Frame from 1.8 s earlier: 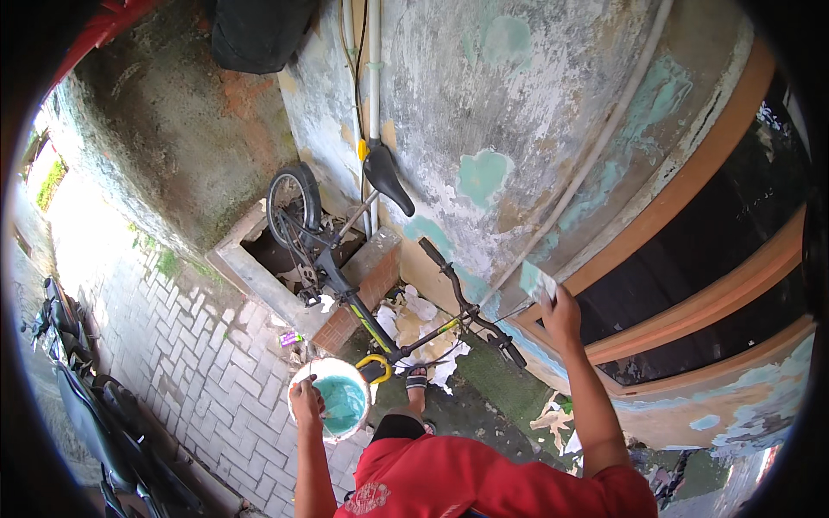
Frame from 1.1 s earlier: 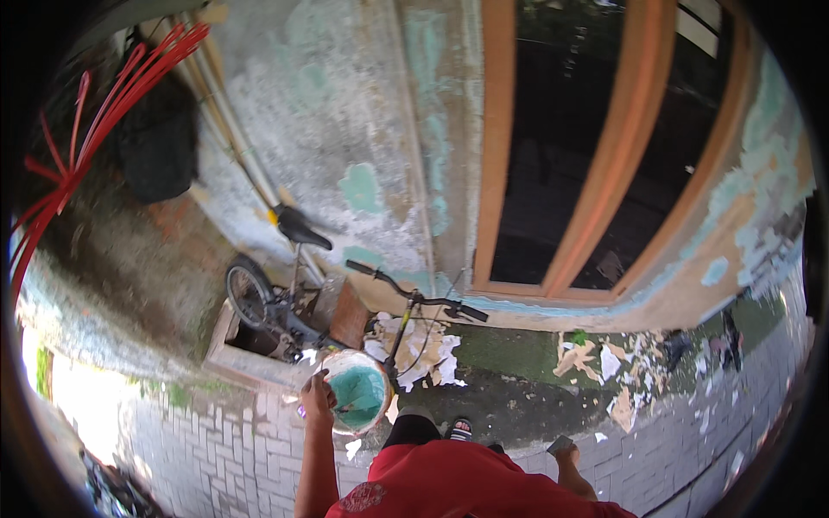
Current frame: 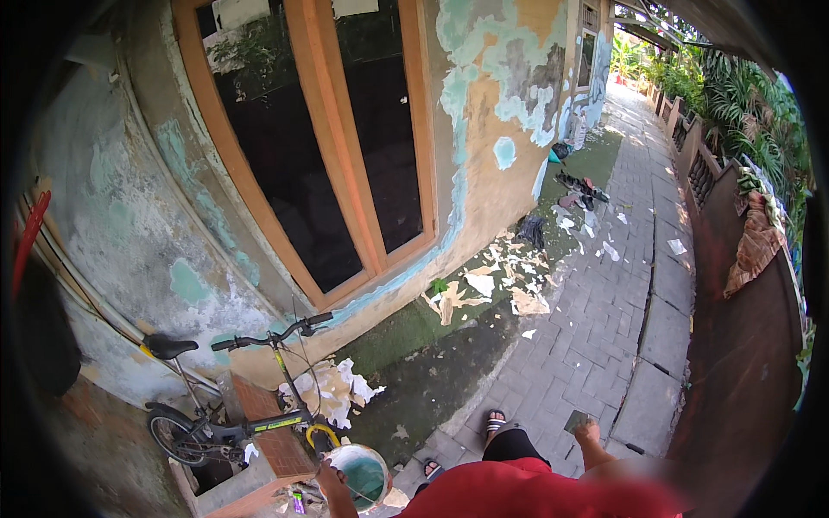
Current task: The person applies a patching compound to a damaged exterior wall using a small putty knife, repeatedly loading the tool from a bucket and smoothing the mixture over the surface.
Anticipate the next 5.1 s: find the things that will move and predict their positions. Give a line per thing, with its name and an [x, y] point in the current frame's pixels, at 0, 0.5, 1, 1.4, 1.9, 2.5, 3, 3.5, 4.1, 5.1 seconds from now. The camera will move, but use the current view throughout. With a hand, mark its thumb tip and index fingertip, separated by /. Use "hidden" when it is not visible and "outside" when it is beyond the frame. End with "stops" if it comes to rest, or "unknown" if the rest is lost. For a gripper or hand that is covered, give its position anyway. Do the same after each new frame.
bucket of green patching compound: [359, 477] [410, 396] [505, 275] [518, 225] [483, 190] [467, 176] [454, 165] [434, 215] [418, 243] [417, 242]
small flat putty knife: [576, 422] [575, 351] [554, 264] [518, 227] hidden hidden [456, 164] [458, 88] [446, 86] [451, 89]
left hand: [327, 458]/[331, 457] [377, 381]/[379, 384] [478, 255]/[481, 257] [504, 198]/[510, 202] [480, 167]/[485, 171] [446, 159]/[451, 163] [432, 155]/[434, 158] [407, 205]/[409, 208] [388, 233]/[390, 236] [390, 235]/[393, 237]
right hand: [576, 423]/[582, 423] [581, 357]/[583, 355] [568, 271]/[569, 269] [531, 226]/[530, 225] [468, 222]/[463, 219] [448, 195]/[445, 195] [464, 158]/[456, 162] [470, 100]/[466, 90] [457, 101]/[450, 93] [461, 101]/[454, 94]

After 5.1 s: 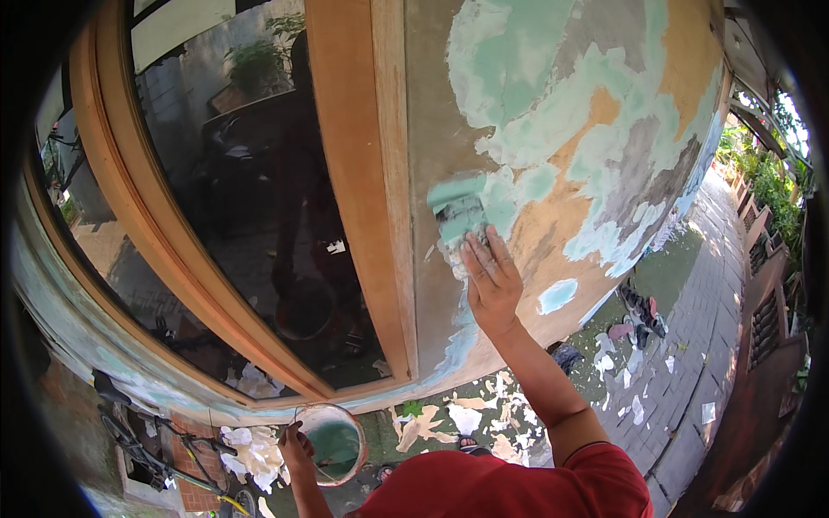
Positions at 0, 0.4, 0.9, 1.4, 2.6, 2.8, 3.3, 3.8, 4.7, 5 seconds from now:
bucket of green patching compound: [330, 444] [332, 446] [337, 445] [337, 448] [337, 446] [334, 448] [333, 441] [339, 433] [358, 427] [354, 419]
small flat putty knife: [461, 223] [457, 221] [452, 196] [472, 197] [463, 145] [462, 171] [422, 261] hidden hidden [373, 386]
left hand: [295, 426]/[302, 425] [296, 429]/[304, 426] [298, 428]/[305, 425] [298, 428]/[305, 426] [301, 430]/[308, 427] [299, 432]/[306, 429] [300, 421]/[307, 420] [310, 388]/[326, 387] [339, 373]/[352, 374] [335, 368]/[348, 367]
right hand: [475, 260]/[462, 242] [472, 262]/[459, 242] [467, 244]/[453, 224] [482, 242]/[472, 221] [486, 140]/[491, 126] [489, 163]/[494, 150] [448, 253]/[448, 238] [351, 398]/[350, 396] [363, 387]/[361, 384] [373, 374]/[364, 360]

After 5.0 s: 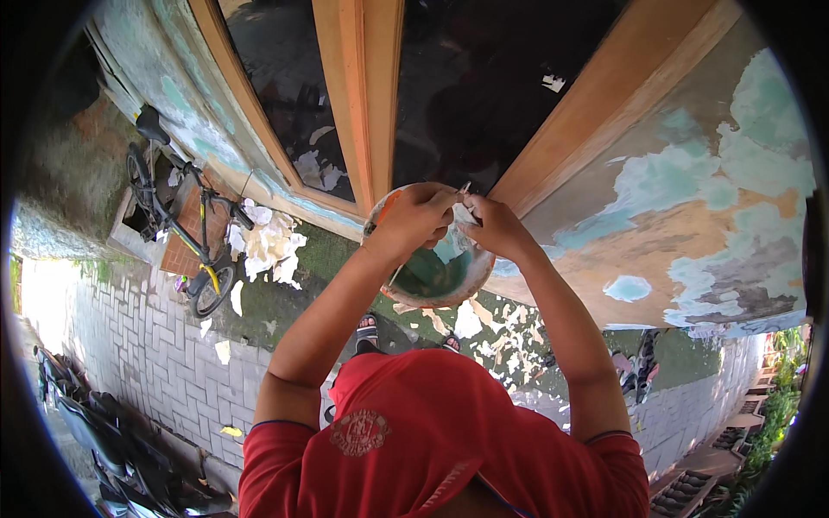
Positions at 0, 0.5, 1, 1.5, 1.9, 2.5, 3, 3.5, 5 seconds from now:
bucket of green patching compound: [433, 259] [431, 238] [409, 257] [395, 257] [390, 261] [383, 265] [385, 267] [383, 272] [422, 261]
small flat putty knife: [453, 238] [498, 228] [680, 212] [724, 154] [699, 117] [715, 134] [689, 130] [686, 113] hidden
left hand: [455, 194]/[465, 201] [420, 186]/[432, 191] [389, 208]/[402, 211] [371, 214]/[383, 216] unknown
right hand: [464, 226]/[463, 207] [524, 238]/[518, 222] [678, 247]/[700, 213] [725, 163]/[738, 157] [709, 124]/[728, 116] [721, 139]/[738, 129] [700, 137]/[718, 127] [699, 118]/[718, 118] [429, 231]/[427, 232]

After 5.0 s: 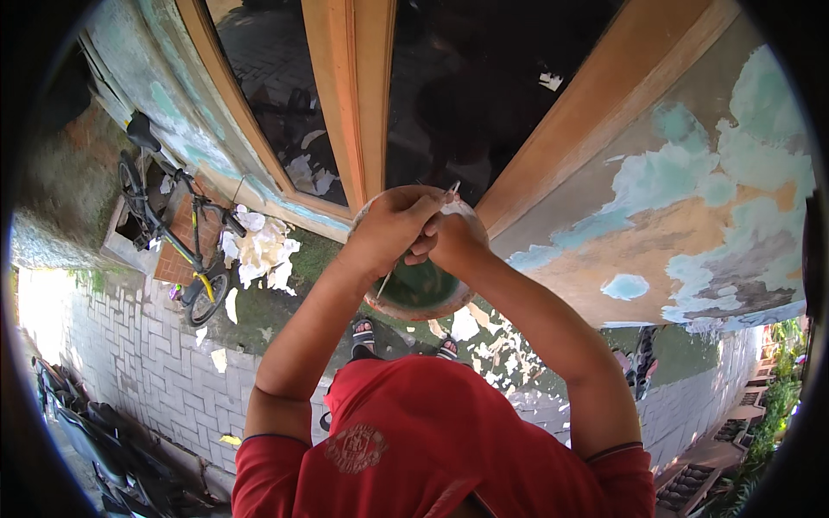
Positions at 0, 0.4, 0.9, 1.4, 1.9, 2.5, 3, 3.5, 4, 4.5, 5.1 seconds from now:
bucket of green patching compound: [418, 268] [423, 273] [426, 251] [451, 236] [395, 262] [363, 275] [362, 278] [365, 284] stops
small flat putty knife: hidden hidden [449, 232] [555, 214] [706, 139] [697, 123] [684, 115] [685, 112] [697, 106] stops
left hand: [443, 196]/[454, 203] [461, 196]/[473, 202] [455, 172]/[465, 186] [433, 172]/[446, 179] [381, 214]/[389, 217] [342, 233]/[351, 234] [342, 239]/[351, 239] [347, 244]/[354, 245] stops
right hand: [423, 235]/[422, 237] [418, 230]/[415, 233] [467, 252]/[461, 234] [581, 251]/[581, 229] [723, 157]/[730, 146] [718, 134]/[726, 126] [707, 129]/[716, 120] [705, 122]/[716, 114] [714, 121]/[724, 112] [713, 125]/[723, 117] [720, 127]/[728, 123]

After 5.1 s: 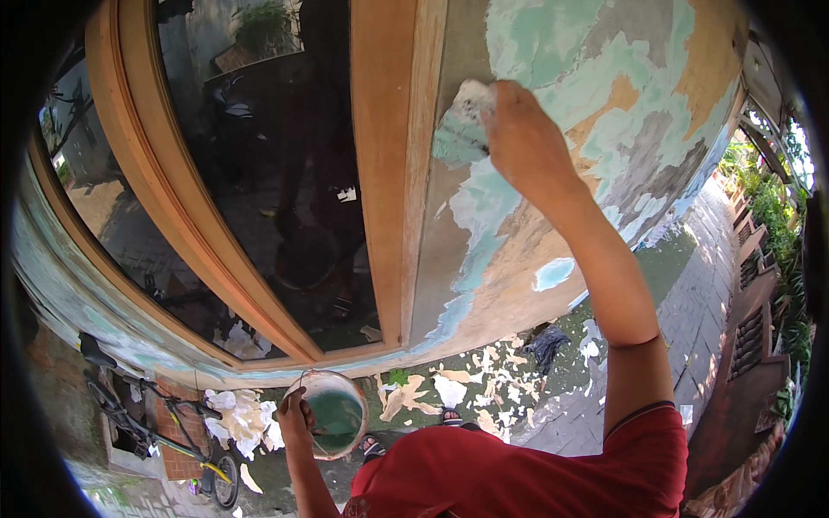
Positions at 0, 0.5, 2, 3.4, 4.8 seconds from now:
small flat putty knife: [466, 115] [481, 118] [455, 145] [490, 95] [485, 142]
right hand: [496, 115]/[502, 103] [507, 112]/[516, 98] [478, 138]/[481, 117] [508, 99]/[515, 80] [499, 137]/[504, 118]

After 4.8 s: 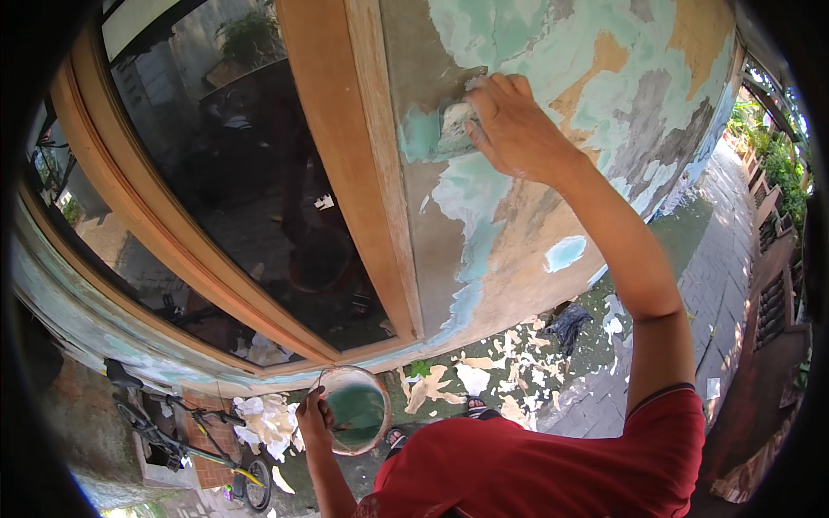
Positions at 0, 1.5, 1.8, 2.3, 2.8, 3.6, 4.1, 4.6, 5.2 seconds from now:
bucket of green patching compound: [352, 411] [352, 390] [363, 389] [361, 383] [356, 369] [355, 386] stops
small flat putty knife: [456, 127] [358, 373] [366, 365] [380, 351] [397, 333] [427, 113] [429, 127] [446, 99] [430, 75]
left hand: [314, 393]/[322, 390] [322, 360]/[336, 357] [341, 344]/[356, 341] [338, 337]/[353, 333] [322, 339]/[335, 334] [318, 364]/[329, 359] [319, 365]/[329, 362] stops
right hand: [471, 119]/[473, 98] [374, 366]/[367, 362] [364, 357]/[364, 357] [381, 352]/[377, 350] [435, 342]/[421, 333] [453, 102]/[443, 80] [455, 117]/[450, 91] [465, 93]/[462, 66] [463, 67]/[459, 38]

